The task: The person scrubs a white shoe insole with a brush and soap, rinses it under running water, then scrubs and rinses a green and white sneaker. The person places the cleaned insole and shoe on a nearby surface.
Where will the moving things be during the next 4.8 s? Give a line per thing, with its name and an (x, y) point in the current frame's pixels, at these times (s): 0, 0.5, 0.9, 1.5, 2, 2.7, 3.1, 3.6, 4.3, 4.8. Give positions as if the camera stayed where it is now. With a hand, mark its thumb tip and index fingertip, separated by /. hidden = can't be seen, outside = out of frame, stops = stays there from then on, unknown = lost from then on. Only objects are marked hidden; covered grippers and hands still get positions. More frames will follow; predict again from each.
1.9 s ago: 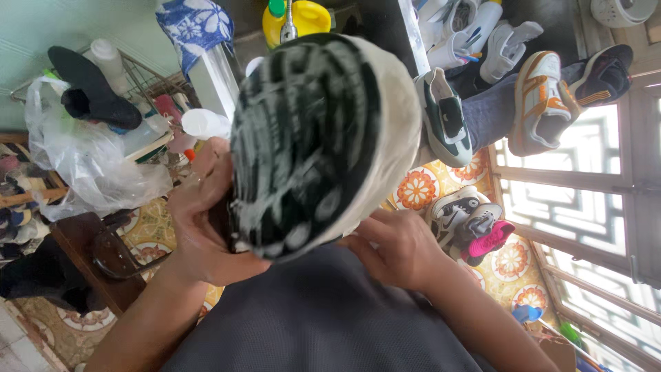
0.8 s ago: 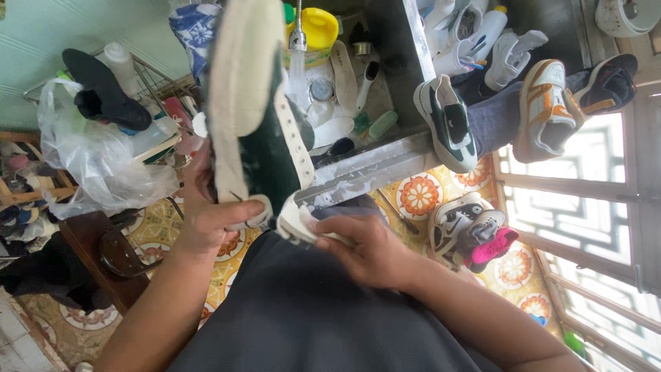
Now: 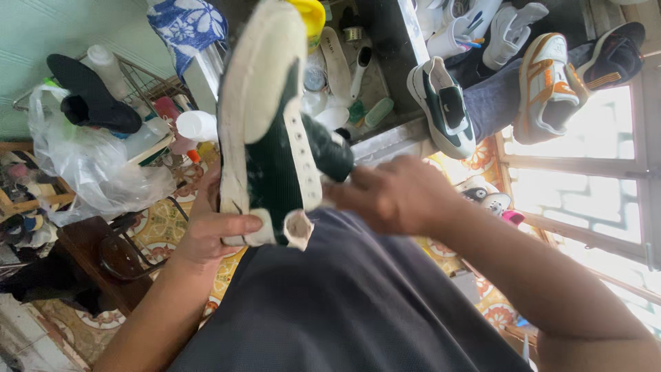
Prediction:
green and white sneaker: (271, 129) (227, 149) (298, 161) (264, 161) (330, 181) (341, 185) (291, 155) (319, 113) (349, 75) (323, 85)
white-handled scrub brush: hidden (418, 140) (407, 158) (392, 186) (397, 146) (403, 102) (361, 180) (407, 153) (386, 104) (386, 104)
left hand: (254, 223)/(264, 151) (240, 270)/(216, 172) (263, 279)/(249, 179) (197, 219)/(292, 191) (289, 205)/(331, 205) (323, 204)/(343, 215) (331, 180)/(343, 184) (308, 157)/(315, 153) (319, 118)/(312, 139) (315, 100)/(307, 106)
right hand: (336, 216)/(320, 195) (419, 171)/(424, 139) (334, 247)/(333, 217) (353, 220)/(345, 200) (370, 189)/(337, 190) (386, 122)/(378, 138) (381, 202)/(389, 165) (411, 167)/(410, 154) (349, 86)/(367, 82) (318, 93)/(328, 93)

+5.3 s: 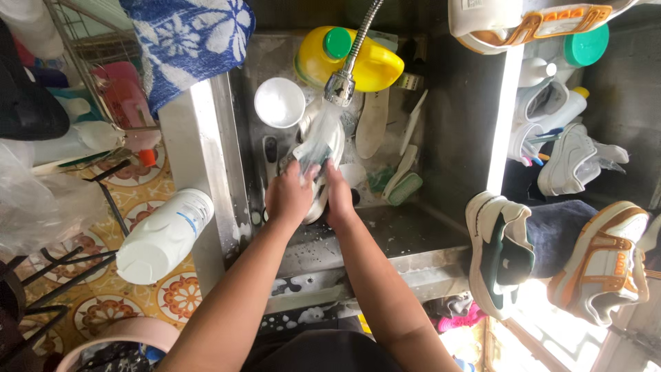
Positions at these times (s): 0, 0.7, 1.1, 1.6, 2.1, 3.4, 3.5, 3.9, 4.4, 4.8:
green and white sneaker: (318, 155) (304, 191) (309, 192) (312, 182) (319, 176) (348, 165) (351, 164) (359, 165) (358, 164) (372, 165)
yellow jug with green cap: (349, 60) (349, 60) (349, 60) (349, 60) (349, 60) (349, 60) (349, 60) (349, 60) (349, 60) (363, 75)
left hand: (314, 168)/(302, 172) (291, 195)/(296, 196) (281, 192)/(298, 190) (282, 185)/(297, 182) (328, 187)/(318, 159) (323, 129)/(324, 114) (323, 123)/(328, 111) (338, 124)/(338, 98) (318, 63)/(316, 33) (312, 57)/(327, 43)
right hand: (331, 161)/(317, 157) (317, 183)/(324, 178) (314, 174)/(308, 168) (318, 175)/(317, 160) (342, 162)/(339, 154) (375, 159)/(353, 144) (383, 160)/(360, 144) (392, 157)/(369, 139) (397, 164)/(371, 146) (412, 166)/(390, 145)

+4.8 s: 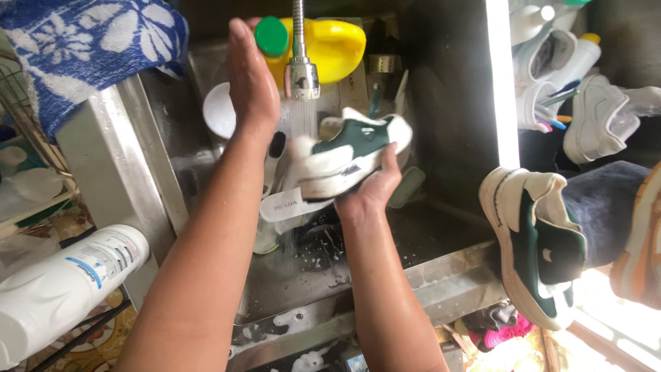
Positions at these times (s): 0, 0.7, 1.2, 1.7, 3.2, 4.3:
green and white sneaker: (349, 155) (360, 164) (368, 165) (364, 170) (374, 177) (392, 176)
yellow jug with green cap: (312, 50) (310, 83) stops
left hand: (236, 31)/(262, 23) (349, 165)/(339, 167) (361, 171)/(369, 156) (360, 178)/(365, 158) (382, 191)/(349, 181) (343, 193)/(366, 169)
right hand: (397, 146)/(365, 128) (398, 153)/(368, 140) (408, 148)/(380, 139) (394, 158)/(373, 147) (414, 170)/(389, 152) (426, 191)/(403, 167)

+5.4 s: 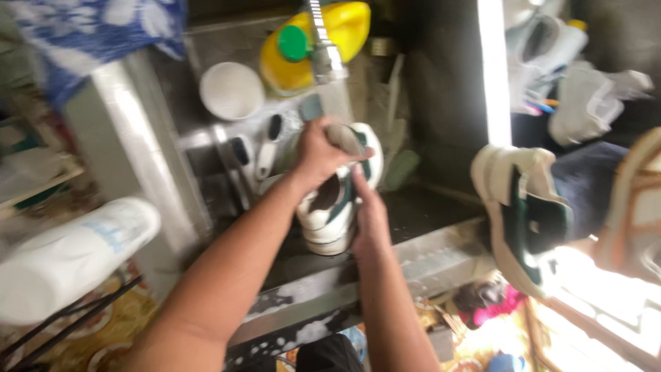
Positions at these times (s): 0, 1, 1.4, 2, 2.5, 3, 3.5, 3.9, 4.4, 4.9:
green and white sneaker: (339, 191) (327, 184) (335, 183) (349, 150) (351, 148) (353, 146) (345, 161) (329, 181) (323, 188) (355, 165)
left hand: (370, 151)/(349, 125) (349, 106)/(346, 125) (351, 139)/(361, 150) (335, 173)/(325, 102) (322, 168)/(335, 125) (351, 165)/(338, 119) (334, 172)/(334, 128) (310, 187)/(314, 165) (297, 199)/(314, 169) (315, 178)/(321, 162)
right hand: (361, 168)/(345, 167) (326, 209)/(335, 173) (341, 198)/(340, 167) (345, 194)/(354, 144) (349, 197)/(366, 138) (349, 197)/(371, 139) (343, 205)/(360, 152) (340, 177)/(333, 177) (325, 191)/(329, 179) (360, 175)/(369, 168)

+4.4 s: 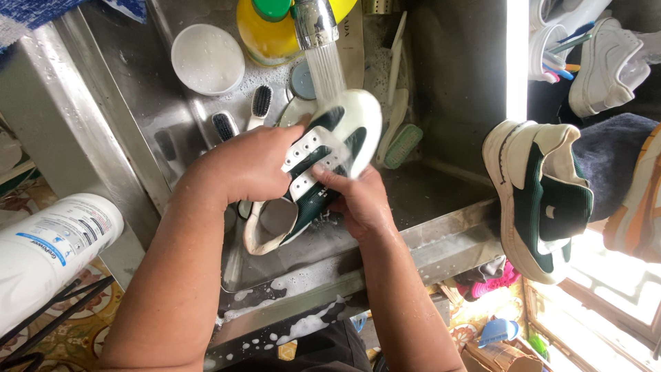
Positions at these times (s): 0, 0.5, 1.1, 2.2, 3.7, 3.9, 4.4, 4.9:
green and white sneaker: (315, 167) (348, 140) (266, 167) (379, 279) outside outside outside (472, 349)
left hand: (286, 181)/(304, 146) (306, 156)/(313, 138) (289, 140)/(310, 153) (381, 237)/(372, 215) unknown
right hand: (317, 170)/(322, 156) (356, 152)/(366, 143) (365, 188)/(388, 168) outside outside outside outside outside

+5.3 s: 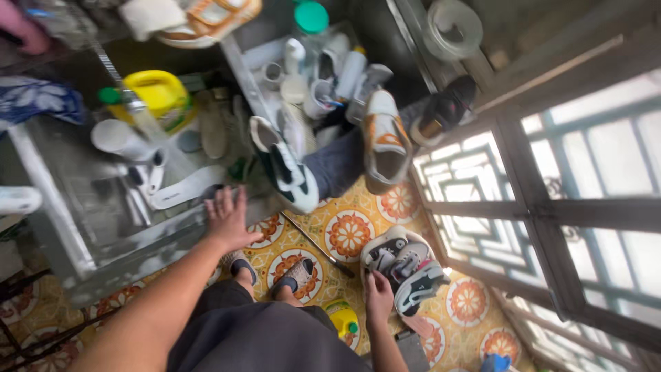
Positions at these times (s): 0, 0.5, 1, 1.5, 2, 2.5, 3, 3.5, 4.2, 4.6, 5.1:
green and white sneaker: (283, 165) (283, 152) (207, 216) (295, 144) (285, 124) stops
white-handled scrub brush: hidden (250, 138) (250, 138) (250, 138) (250, 138) (250, 138) (250, 138) (245, 133) (239, 162) (244, 163) (231, 158)
white Prada insole: hidden (194, 120) (194, 120) (194, 120) (194, 120) (200, 117) (153, 194) (109, 223) (146, 259) (160, 263) (194, 261)
left hand: (259, 234)/(241, 188) (143, 314)/(147, 301) (66, 324)/(70, 310) (118, 268)/(117, 259) (132, 250)/(132, 251) (126, 247)/(127, 249) (128, 232)/(132, 235) (111, 237)/(124, 229) (150, 277)/(160, 271) (164, 283)/(172, 275) (203, 280)/(201, 272)
right hand: (371, 273)/(373, 268) (306, 183)/(309, 179) (237, 217)/(243, 210) (316, 176)/(318, 174) (206, 152)/(209, 147) (197, 138)/(198, 137) (155, 194)/(156, 189) (217, 148)/(228, 150) (240, 155)/(244, 139) (264, 164)/(265, 143) (188, 78)/(174, 62)

